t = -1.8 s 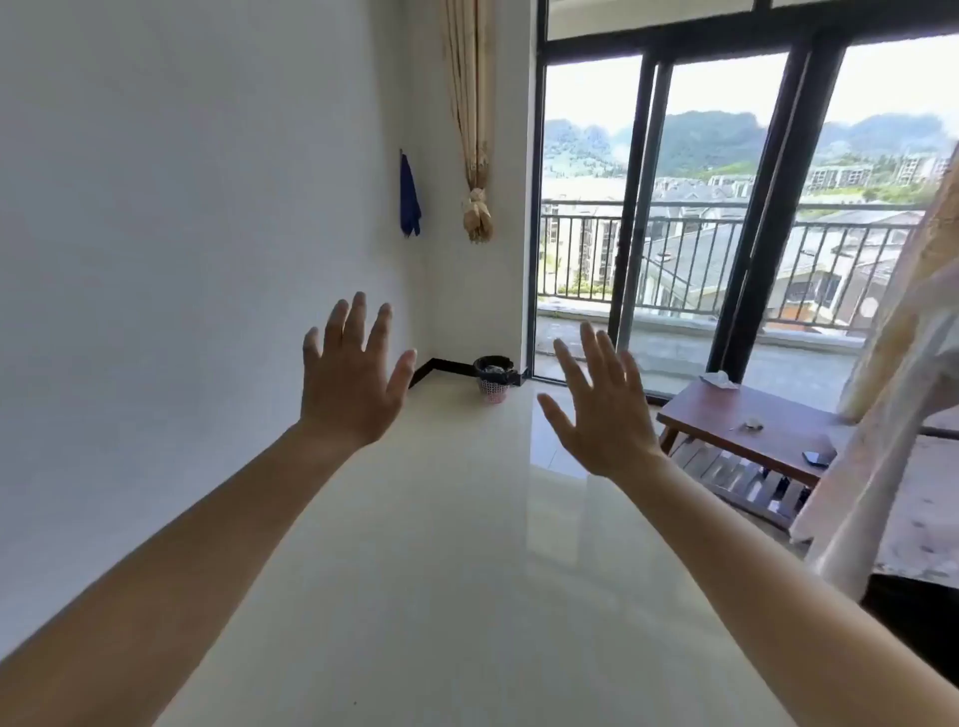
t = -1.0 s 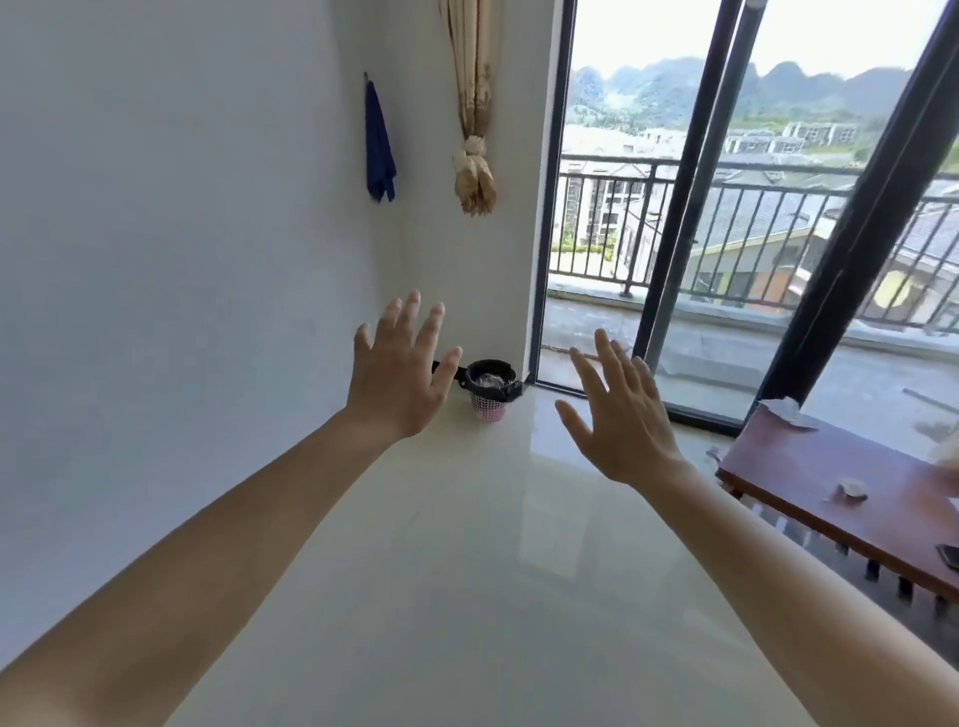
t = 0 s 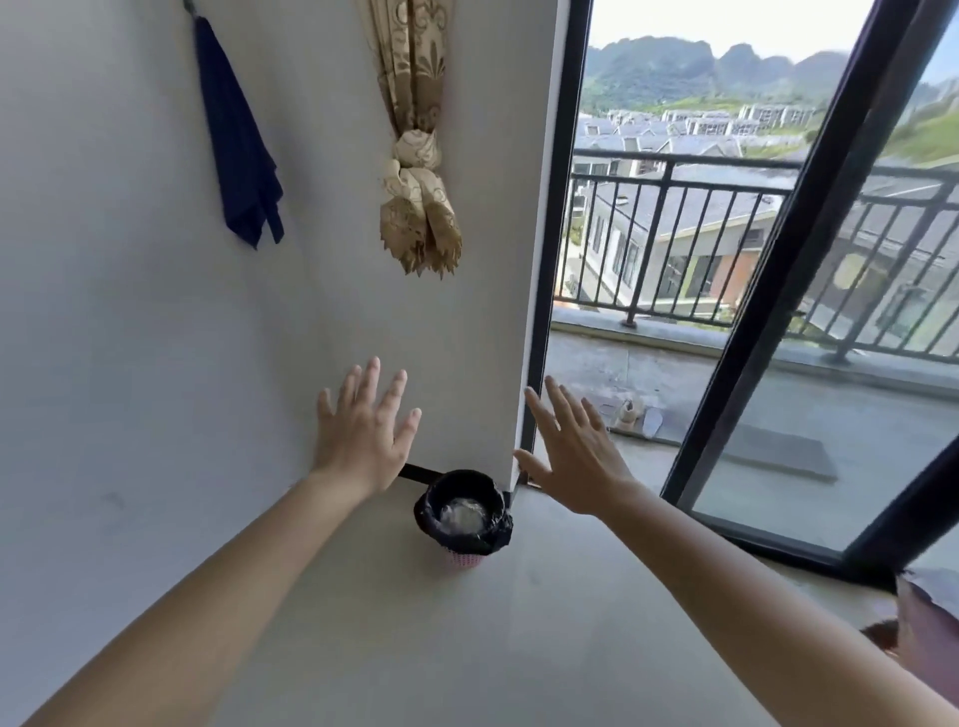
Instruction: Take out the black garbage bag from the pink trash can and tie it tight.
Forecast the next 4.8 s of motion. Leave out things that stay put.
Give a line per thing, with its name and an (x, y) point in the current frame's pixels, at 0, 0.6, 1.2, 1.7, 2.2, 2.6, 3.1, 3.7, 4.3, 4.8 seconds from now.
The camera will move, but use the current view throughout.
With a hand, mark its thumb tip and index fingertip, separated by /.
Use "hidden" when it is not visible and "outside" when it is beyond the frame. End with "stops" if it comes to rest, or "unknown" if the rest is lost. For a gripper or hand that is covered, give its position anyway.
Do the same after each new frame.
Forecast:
black garbage bag: (463, 514) (463, 514) (463, 514) (466, 510) (464, 505) (466, 493) (451, 485) (457, 502) (448, 512) (445, 510)
left hand: (413, 407)/(397, 369) (447, 406)/(438, 395) (421, 507)/(414, 516) (422, 511)/(421, 512) (456, 489)/(446, 498) (444, 449)/(438, 455) (421, 448)/(418, 444) (443, 491)/(422, 471) (441, 470)/(441, 469) (437, 461)/(432, 467)
right hand: (518, 448)/(534, 386) (515, 412)/(527, 392) (491, 514)/(521, 517) (497, 525)/(498, 529) (488, 516)/(491, 524) (496, 471)/(498, 478) (482, 440)/(486, 441) (466, 500)/(504, 497) (457, 494)/(457, 495) (454, 499)/(460, 504)

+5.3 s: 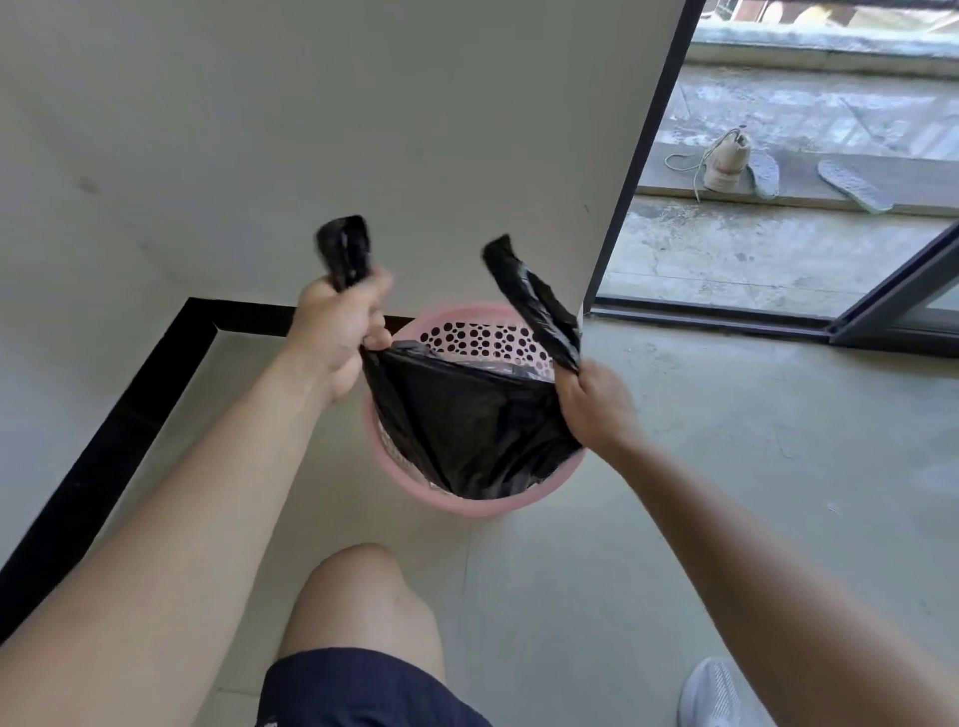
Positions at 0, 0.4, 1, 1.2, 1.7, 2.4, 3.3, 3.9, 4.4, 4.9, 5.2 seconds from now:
black garbage bag: (472, 420) (474, 429) (484, 443) (490, 440) (496, 439) (491, 440) (469, 448) (469, 447) (469, 433) (488, 427) (491, 437)
left hand: (396, 275)/(387, 279) (379, 321)/(378, 329) (460, 366)/(437, 354) (484, 422)/(497, 394) (471, 354)/(491, 383) (454, 367)/(471, 372) (443, 399)/(436, 382) (442, 392)/(435, 379) (429, 367)/(420, 380) (352, 396)/(339, 410) (385, 352)/(372, 364)
right hand: (554, 354)/(546, 371) (558, 350)/(562, 374) (537, 386)/(537, 414) (515, 402)/(519, 420) (520, 379)/(513, 407) (519, 355)/(517, 359) (480, 409)/(481, 409) (488, 368)/(480, 381) (523, 353)/(509, 358) (633, 376)/(629, 379) (590, 334)/(592, 330)

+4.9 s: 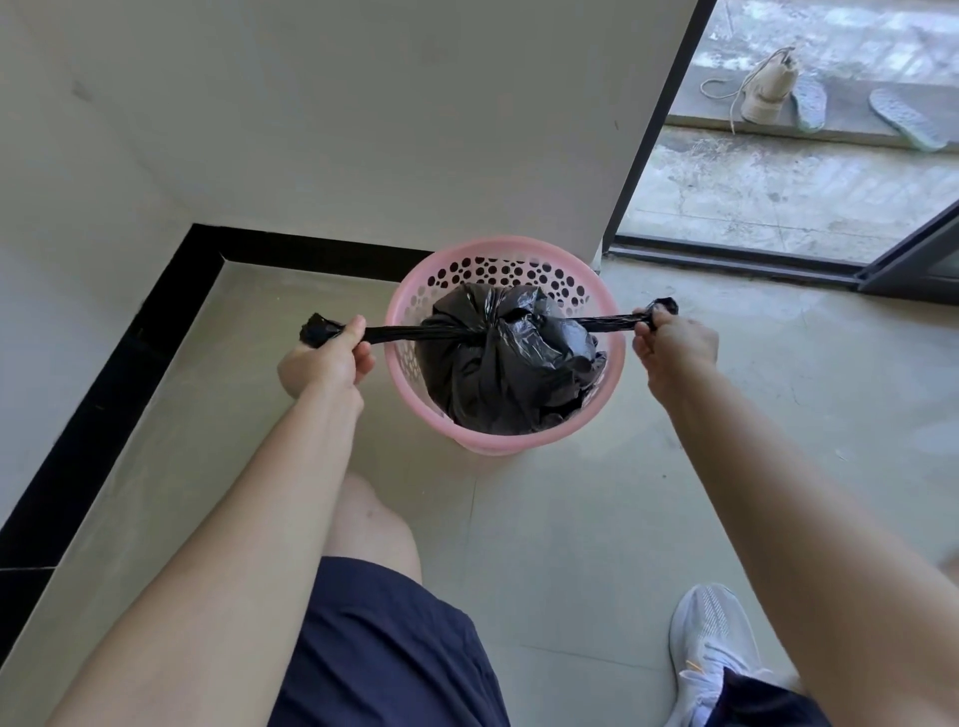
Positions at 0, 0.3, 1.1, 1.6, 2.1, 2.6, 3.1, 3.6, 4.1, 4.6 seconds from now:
black garbage bag: (502, 357) (506, 364) (498, 365) (496, 366) (475, 374) (470, 373) (481, 375) (485, 380) (484, 389) (477, 393)
left hand: (364, 321)/(351, 334) (398, 271)/(385, 284) (431, 296)/(419, 298) (437, 287)/(453, 286) (419, 291)/(418, 308) (443, 283)/(439, 304) (445, 314)/(456, 300) (458, 300)/(471, 306) (450, 289)/(485, 298) (482, 321)/(488, 309)
right hand: (654, 310)/(649, 313) (614, 260)/(615, 257) (546, 278)/(534, 304) (519, 290)/(516, 321) (493, 306)/(489, 294) (493, 297)/(486, 295) (483, 307)/(477, 305) (494, 269)/(495, 334) (498, 280)/(488, 294) (488, 289)/(484, 306)

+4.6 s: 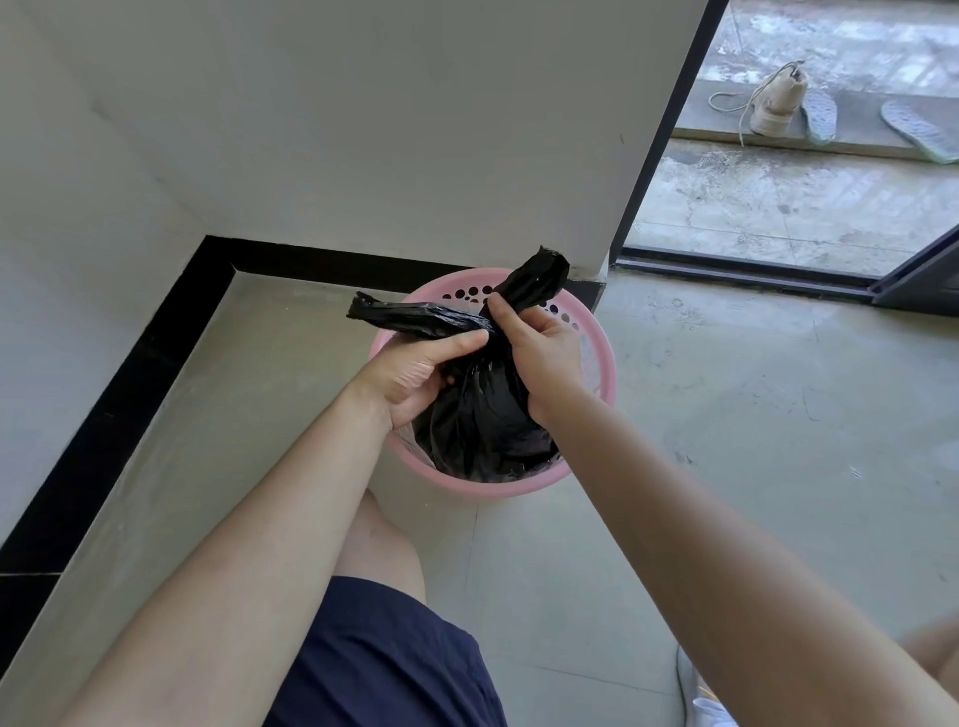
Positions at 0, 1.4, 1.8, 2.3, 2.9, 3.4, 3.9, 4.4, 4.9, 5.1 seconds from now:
black garbage bag: (479, 405) (490, 395) (491, 398) (484, 402) (476, 408) (473, 412) (480, 408) (494, 411) (495, 363) (506, 275)
left hand: (485, 333)/(491, 321) (475, 339)/(474, 325) (467, 349)/(447, 331) (447, 342)/(424, 336) (449, 338)/(449, 320) (460, 354)/(438, 345) (432, 362)/(419, 356) (499, 399)/(478, 347) (458, 360)/(464, 346) (441, 278)/(452, 247)
right hand: (491, 300)/(487, 318) (508, 374)/(495, 362) (496, 338)/(478, 308) (480, 358)/(476, 359) (465, 370)/(460, 355) (473, 341)/(466, 320) (527, 357)/(534, 357) (523, 361)/(530, 359) (513, 359)/(535, 341) (544, 269)/(577, 244)

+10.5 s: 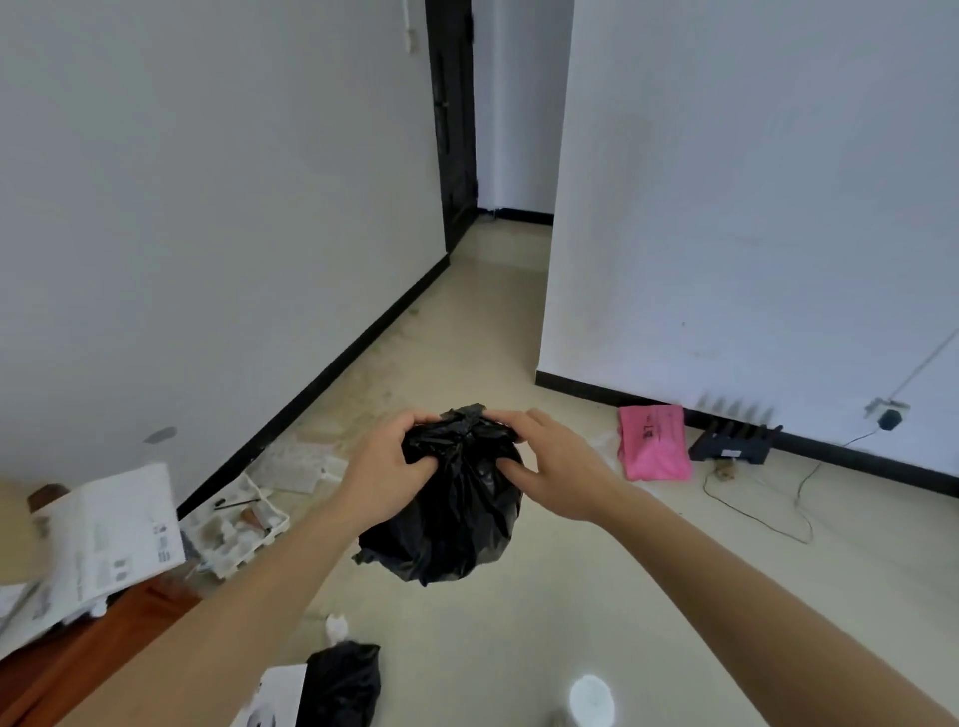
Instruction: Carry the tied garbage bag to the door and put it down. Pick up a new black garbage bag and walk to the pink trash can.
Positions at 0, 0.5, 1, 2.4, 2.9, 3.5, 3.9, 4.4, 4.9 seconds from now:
black garbage bag: (447, 498) (436, 319) (428, 240) (467, 200) (468, 248) (453, 283) (455, 285) (455, 285) hidden
left hand: (432, 460)/(446, 422) (429, 244)/(431, 224) (415, 168)/(416, 159) (456, 148)/(456, 147) (457, 195)/(458, 195) (442, 245)/(440, 252) (448, 215)/(442, 214) (426, 153)/(415, 148) (375, 114)/(362, 101)
right hand: (502, 461)/(486, 409) (463, 243)/(453, 233) (446, 175)/(438, 170) (479, 151)/(474, 151) (477, 197)/(473, 199) (460, 239)/(457, 242) (467, 212)/(470, 211) (441, 154)/(439, 151) (372, 116)/(361, 101)

